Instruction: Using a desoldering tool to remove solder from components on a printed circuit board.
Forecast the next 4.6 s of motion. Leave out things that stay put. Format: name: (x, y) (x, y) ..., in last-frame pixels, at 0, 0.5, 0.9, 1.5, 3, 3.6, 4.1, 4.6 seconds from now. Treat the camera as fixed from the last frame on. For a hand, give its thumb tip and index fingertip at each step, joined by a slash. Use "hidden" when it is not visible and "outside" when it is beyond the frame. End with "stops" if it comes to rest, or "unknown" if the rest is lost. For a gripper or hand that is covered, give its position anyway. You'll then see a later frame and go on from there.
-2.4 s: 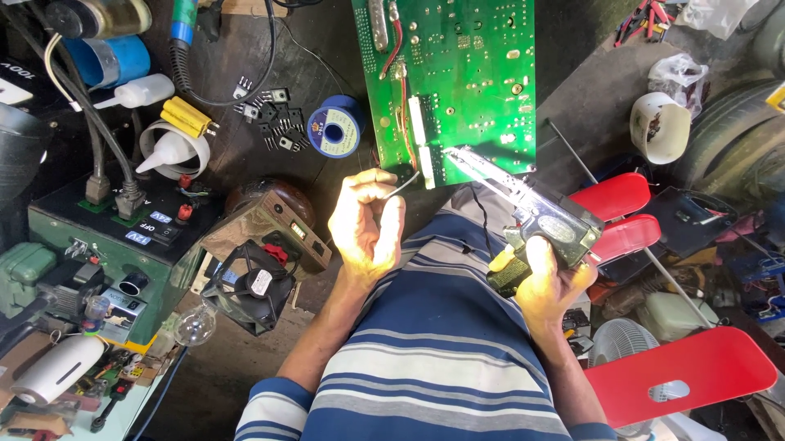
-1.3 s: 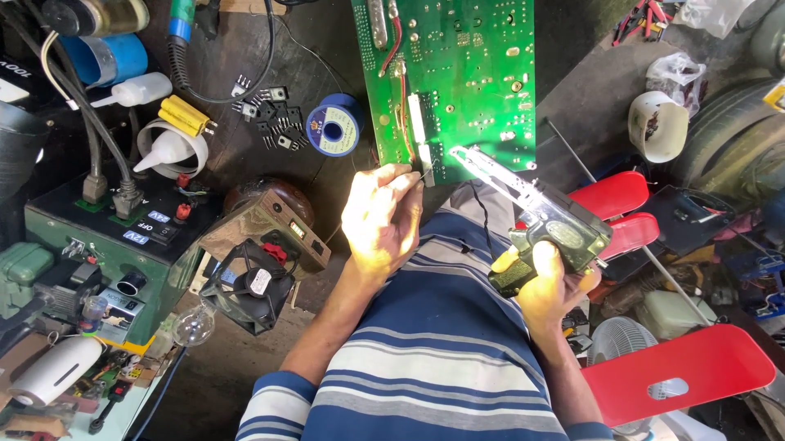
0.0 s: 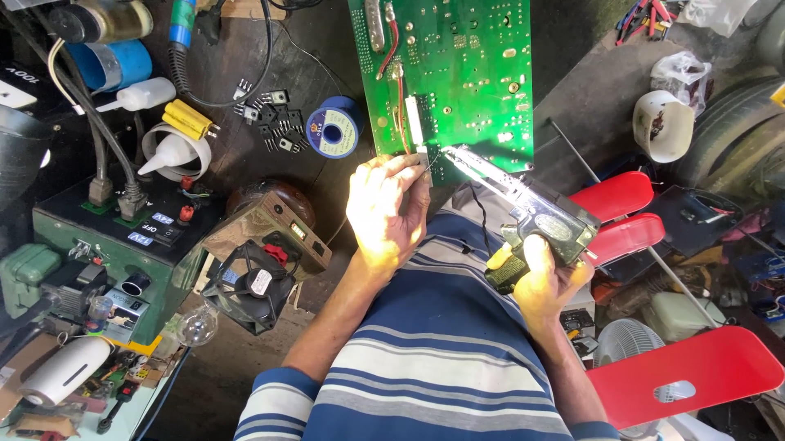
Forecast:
strand of solder wire: (430, 164) (431, 163) (430, 162) (421, 178) (431, 171) (432, 169) stops
left hand: (429, 173)/(424, 160) (430, 173)/(427, 161) (424, 176)/(424, 167) (411, 187)/(412, 175) (423, 181)/(421, 176) (427, 177)/(426, 171) stops

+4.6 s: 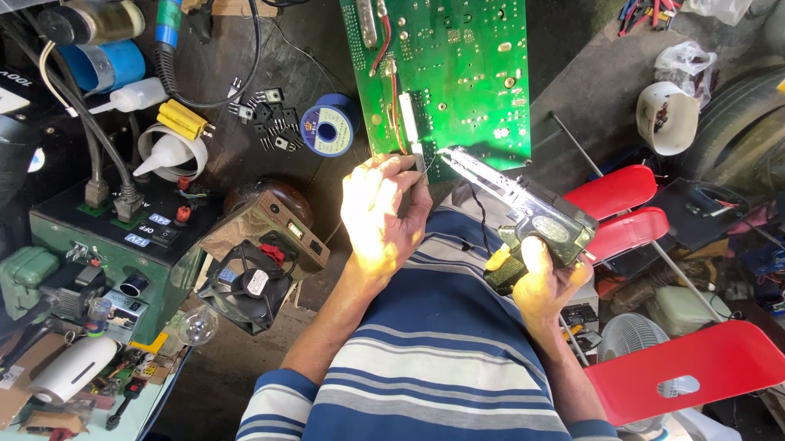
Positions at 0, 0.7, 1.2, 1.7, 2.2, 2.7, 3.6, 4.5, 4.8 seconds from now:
soldering gun: (542, 227) (543, 226) (543, 227) (543, 227) (543, 227) (543, 227) (572, 235) (546, 227) (546, 225)
strand of solder wire: (429, 165) (431, 164) (432, 161) (434, 160) (434, 160) (394, 180) stops
left hand: (423, 175)/(422, 171) (422, 174)/(425, 171) (421, 172)/(426, 170) (424, 170)/(429, 169) (426, 169)/(429, 168) (384, 190)/(386, 186) (409, 215)/(389, 191) (404, 200)/(389, 200) (405, 197)/(391, 198)
right hand: (526, 235)/(557, 238) (525, 234)/(556, 239) (525, 231)/(556, 235) (524, 231)/(555, 236) (522, 231)/(553, 236) (521, 231)/(551, 236) (552, 263)/(585, 251) (522, 231)/(555, 231) (519, 229)/(553, 229)

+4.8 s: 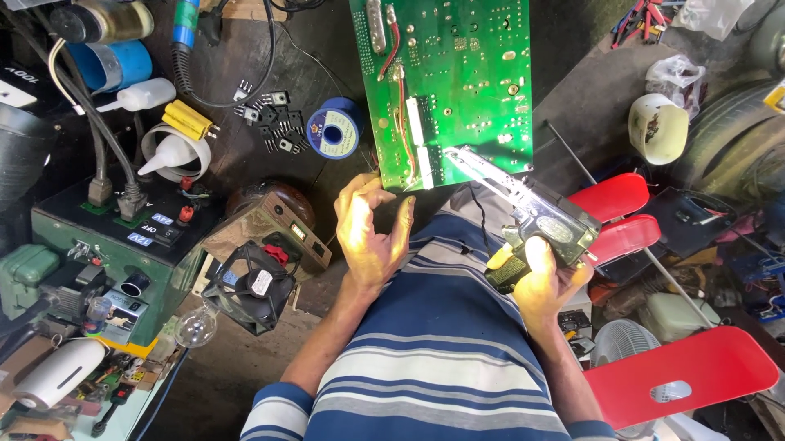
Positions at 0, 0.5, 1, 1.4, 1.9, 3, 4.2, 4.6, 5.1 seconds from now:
strand of solder wire: (399, 185) (401, 186) (403, 186) (411, 182) stops
left hand: (409, 197)/(396, 198) (409, 195)/(402, 195) (407, 194)/(400, 195) (411, 192)/(402, 180) (409, 190)/(410, 183) (404, 189)/(403, 183) stops

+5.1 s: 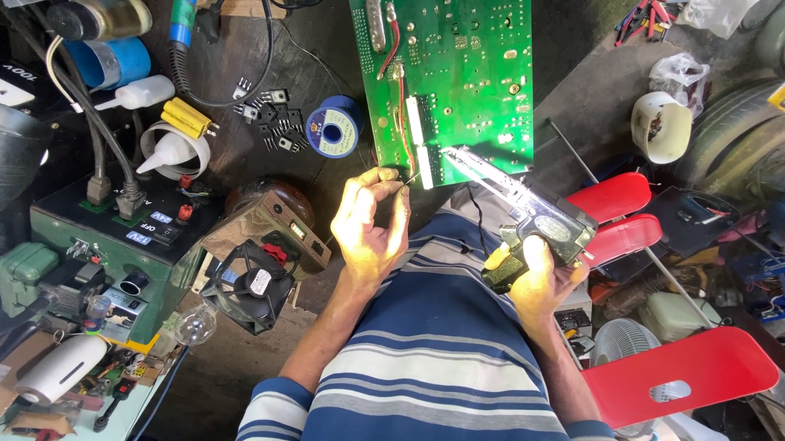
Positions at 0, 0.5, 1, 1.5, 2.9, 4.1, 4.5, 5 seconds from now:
soldering gun: (542, 227) (543, 226) (543, 227) (576, 239) (547, 236) stops
strand of solder wire: (411, 179) (411, 179) (412, 178) (418, 200) (438, 182) stops
left hand: (403, 188)/(401, 183) (402, 188)/(401, 182) (403, 188)/(402, 182) (406, 211)/(409, 210) (432, 195)/(433, 193) stops
right hand: (524, 240)/(561, 226) (527, 239)/(563, 229) (522, 236)/(561, 231) (560, 262)/(588, 246) (528, 252)/(544, 244) (525, 245)/(554, 239) (524, 244)/(553, 238) (521, 245)/(546, 242)

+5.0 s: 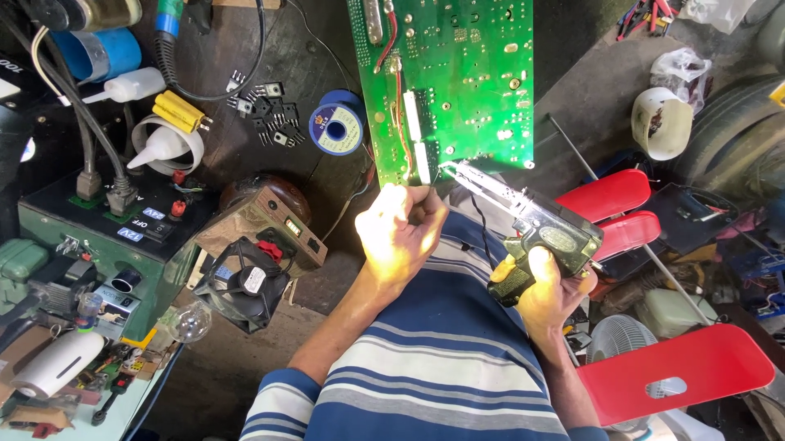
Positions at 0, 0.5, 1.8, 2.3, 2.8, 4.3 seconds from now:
left hand: (429, 192)/(431, 195) (431, 193)/(433, 195) (424, 207)/(416, 201) (426, 203)/(419, 198) (422, 205)/(417, 202) (416, 207)/(415, 198)
right hand: (519, 244)/(545, 240) (518, 247)/(541, 239) (528, 247)/(556, 246) (531, 250)/(548, 239) (528, 248)/(552, 241) (539, 263)/(553, 249)

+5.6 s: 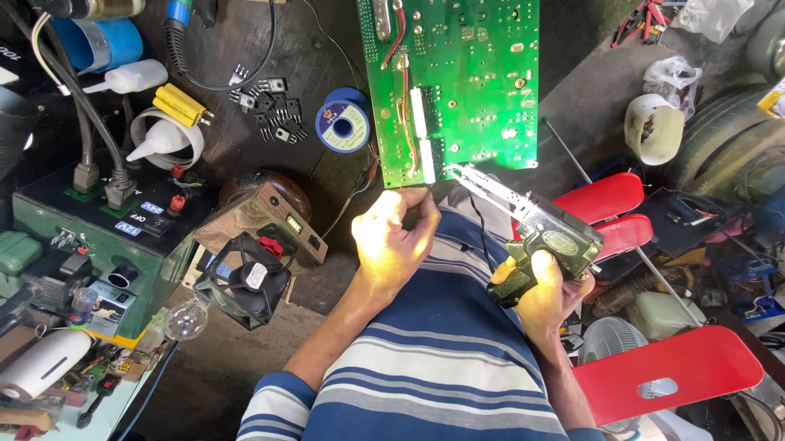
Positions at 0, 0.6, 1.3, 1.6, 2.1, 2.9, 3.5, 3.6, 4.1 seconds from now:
strand of solder wire: (437, 183) (436, 179) (436, 180) (437, 181) (438, 180) (433, 185) (428, 196) (426, 199) (435, 198)
left hand: (428, 198)/(426, 195) (428, 197)/(426, 196) (427, 195)/(428, 194) (428, 196)/(428, 194) (429, 194)/(429, 196) (424, 204)/(424, 198) (412, 206)/(415, 200) (413, 210)/(415, 203) (419, 210)/(421, 203)

